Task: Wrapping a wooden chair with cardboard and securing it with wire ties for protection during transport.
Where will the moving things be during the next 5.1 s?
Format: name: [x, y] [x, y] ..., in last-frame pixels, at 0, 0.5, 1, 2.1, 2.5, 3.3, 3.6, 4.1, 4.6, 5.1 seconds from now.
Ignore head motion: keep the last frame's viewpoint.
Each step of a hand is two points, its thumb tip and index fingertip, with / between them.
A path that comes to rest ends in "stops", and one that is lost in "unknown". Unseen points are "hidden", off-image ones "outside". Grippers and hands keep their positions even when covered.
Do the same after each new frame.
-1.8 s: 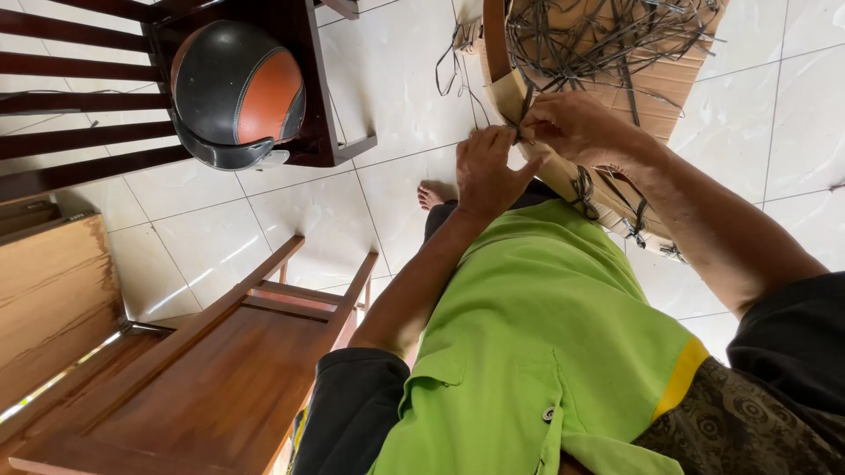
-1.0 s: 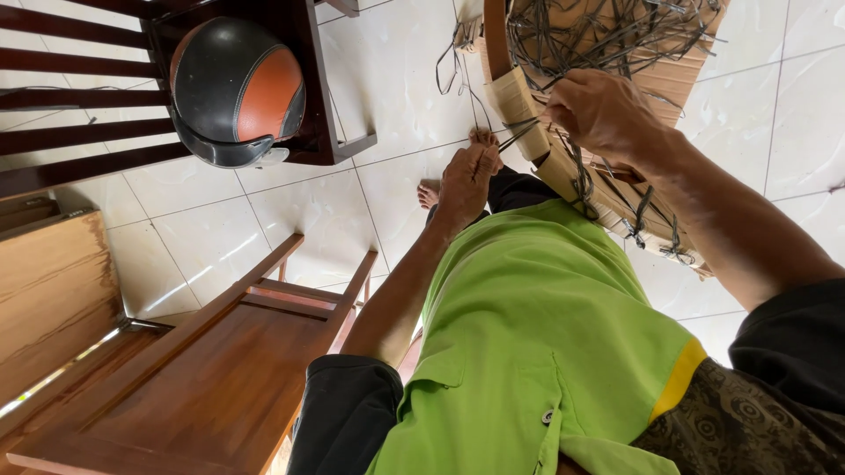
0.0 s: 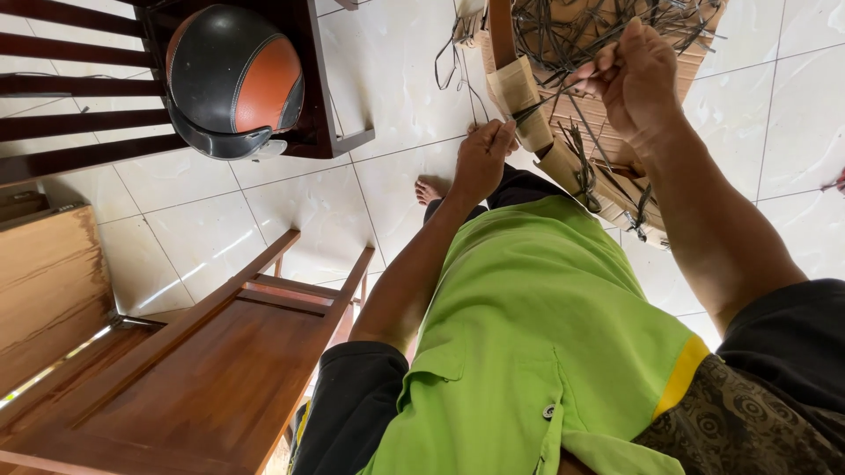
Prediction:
dark plastic tie string: [531, 110] [511, 126] [531, 108] [531, 100] [520, 108] [527, 98] [526, 97] [524, 95] [535, 99] [522, 94]
left hand: [511, 124]/[512, 151] [494, 136]/[492, 155] [495, 130]/[497, 147] [533, 112]/[534, 111] [534, 108]/[536, 112] [524, 101]/[511, 90] [526, 102]/[511, 89] [518, 109]/[510, 88] [523, 123]/[510, 91] [520, 117]/[510, 86]
right hand: [634, 23]/[620, 47] [504, 137]/[504, 156] [636, 36]/[623, 51] [551, 58]/[530, 38] [537, 98]/[537, 102] [534, 107]/[530, 106] [535, 105]/[541, 114] [532, 106]/[528, 98] [533, 102]/[547, 98] [530, 111]/[524, 98]

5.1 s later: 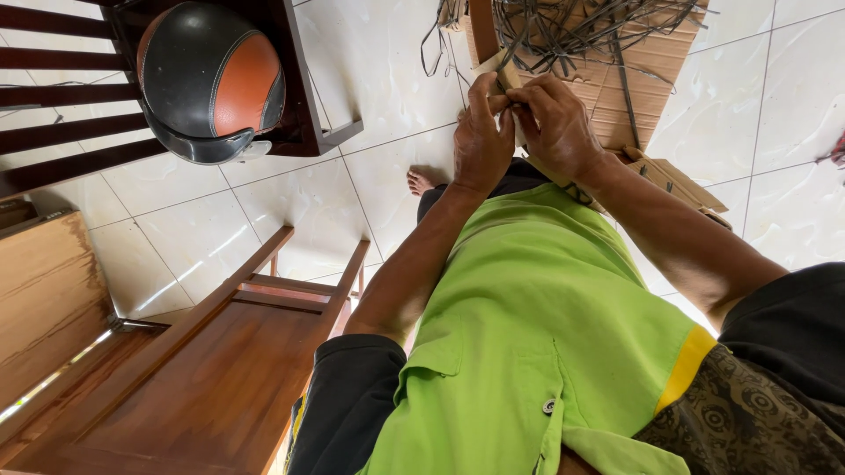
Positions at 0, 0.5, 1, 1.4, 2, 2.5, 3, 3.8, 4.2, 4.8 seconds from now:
dark plastic tie string: [507, 90] [518, 104] [514, 108] [510, 102] [503, 93] stops
left hand: [507, 110]/[496, 80] [506, 106]/[509, 112] [515, 114]/[508, 112] [488, 129]/[490, 129] [405, 229]/[398, 234] [422, 205]/[418, 205] [446, 253]/[438, 255] [589, 189]/[548, 189] [608, 191]/[574, 187] [608, 192]/[565, 203]
right hand: [517, 105]/[510, 92] [520, 106]/[519, 113] [518, 109]/[521, 114] [518, 81]/[533, 91] [598, 143]/[596, 160] [682, 145]/[652, 143] [778, 193]/[764, 186] [811, 205]/[796, 197] [787, 147]/[768, 143] [823, 2]/[799, 5]

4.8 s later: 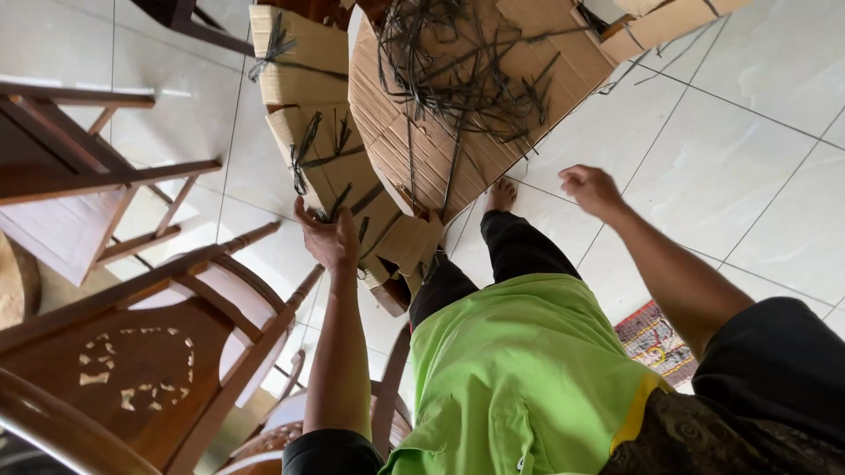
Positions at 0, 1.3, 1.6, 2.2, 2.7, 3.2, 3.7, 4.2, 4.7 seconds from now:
dark plastic tie string: hidden [458, 78] [536, 27] [601, 60] [553, 145] [682, 43] [633, 68] outside outside
left hand: [341, 214]/[303, 200] [338, 220]/[291, 199] [334, 211]/[293, 192] [362, 207]/[342, 178] [504, 59]/[532, 63] [663, 98]/[652, 112] outside [710, 12]/[701, 59] [630, 9]/[621, 56]
right hand: [566, 183]/[558, 177] [474, 82]/[462, 74] outside outside [583, 177]/[564, 198] outside [631, 87]/[621, 105] outside outside

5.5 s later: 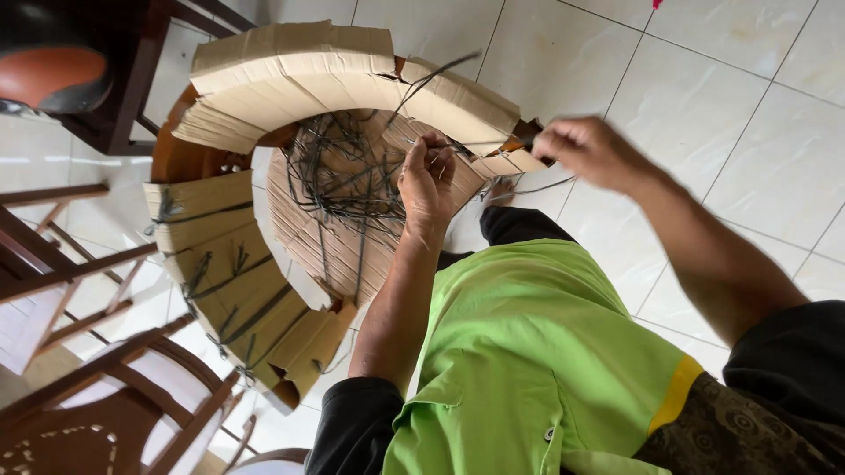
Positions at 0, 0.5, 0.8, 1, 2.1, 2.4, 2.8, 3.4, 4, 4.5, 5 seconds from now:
dark plastic tie string: [478, 142] [490, 105] [470, 136] [470, 135] [489, 123] [489, 119] [496, 124] [499, 146] [509, 136] [507, 82] [499, 109]
left hand: [418, 141]/[432, 136] [440, 148]/[453, 151] [436, 172]/[448, 173] [435, 177]/[444, 179] [447, 84]/[458, 114] [468, 66]/[476, 98] [457, 79]/[467, 107] [421, 137]/[435, 154] [449, 98]/[463, 114] [458, 108]/[476, 133] [486, 128]/[485, 114]
right hand: [540, 141]/[536, 156] [533, 59]/[530, 35] [492, 148]/[478, 99] [484, 153]/[477, 99] [489, 147]/[487, 96] [494, 148]/[487, 89] [506, 117]/[498, 94] [486, 90]/[485, 99] [504, 66]/[496, 80] [520, 36]/[512, 48] [516, 94]/[504, 95]

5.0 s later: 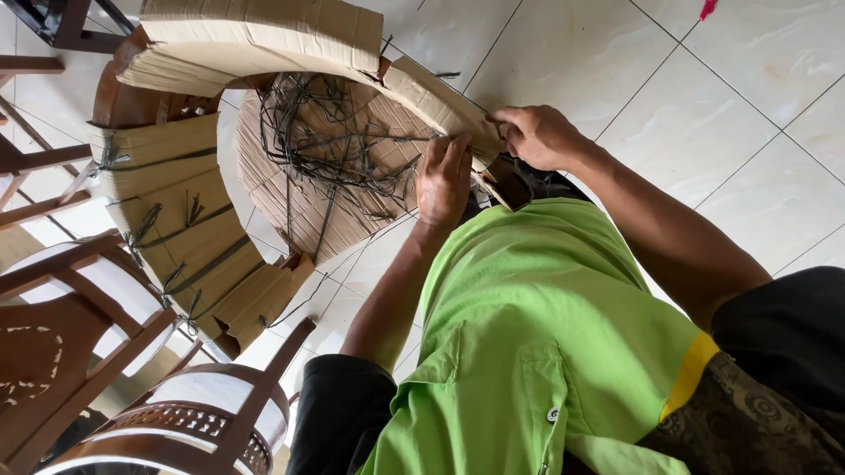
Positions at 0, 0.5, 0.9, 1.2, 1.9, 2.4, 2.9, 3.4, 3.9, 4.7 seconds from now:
dark plastic tie string: [483, 137] [456, 126] [425, 93] [431, 89] [497, 135] [488, 121] [495, 120] [504, 121] [507, 103] [497, 126]
left hand: [466, 152]/[468, 138] [449, 125]/[446, 124] [410, 83]/[415, 79] [419, 91]/[419, 83] [486, 130]/[488, 126] [496, 129]/[497, 134] [497, 124]/[499, 135] [481, 122]/[489, 122] [472, 113]/[489, 111] [469, 111]/[487, 120]
right hand: [503, 129]/[493, 122] [485, 137]/[491, 154] [490, 140]/[486, 156] [504, 139]/[488, 141] [520, 124]/[517, 134] [490, 123]/[481, 119] [513, 123]/[517, 130] [532, 121]/[548, 129] [545, 103]/[541, 122] [567, 92]/[552, 59]

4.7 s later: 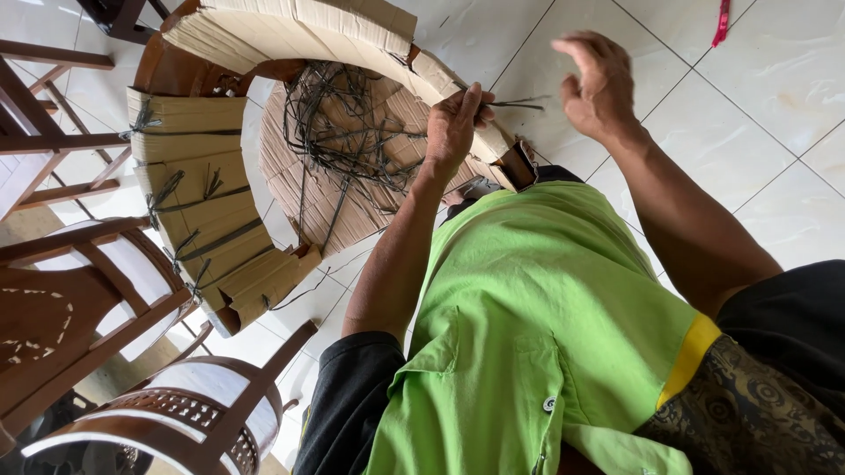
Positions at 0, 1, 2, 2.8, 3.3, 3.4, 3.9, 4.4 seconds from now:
dark plastic tie string: [504, 104] [506, 107] [492, 112] [492, 126] [483, 131] [481, 134] [482, 132] [490, 123]
left hand: [478, 87]/[495, 99] [510, 97]/[507, 107] [492, 121]/[496, 94] [484, 122]/[481, 137] [451, 158]/[459, 178] [454, 163]/[460, 184] [443, 160]/[453, 176] [448, 139]/[465, 128]
right hand: [573, 78]/[559, 44] [505, 119]/[499, 113] [503, 109]/[501, 119] [502, 119]/[509, 122] [515, 96]/[547, 106] [520, 95]/[547, 103] [530, 77]/[528, 100] [544, 76]/[539, 95]

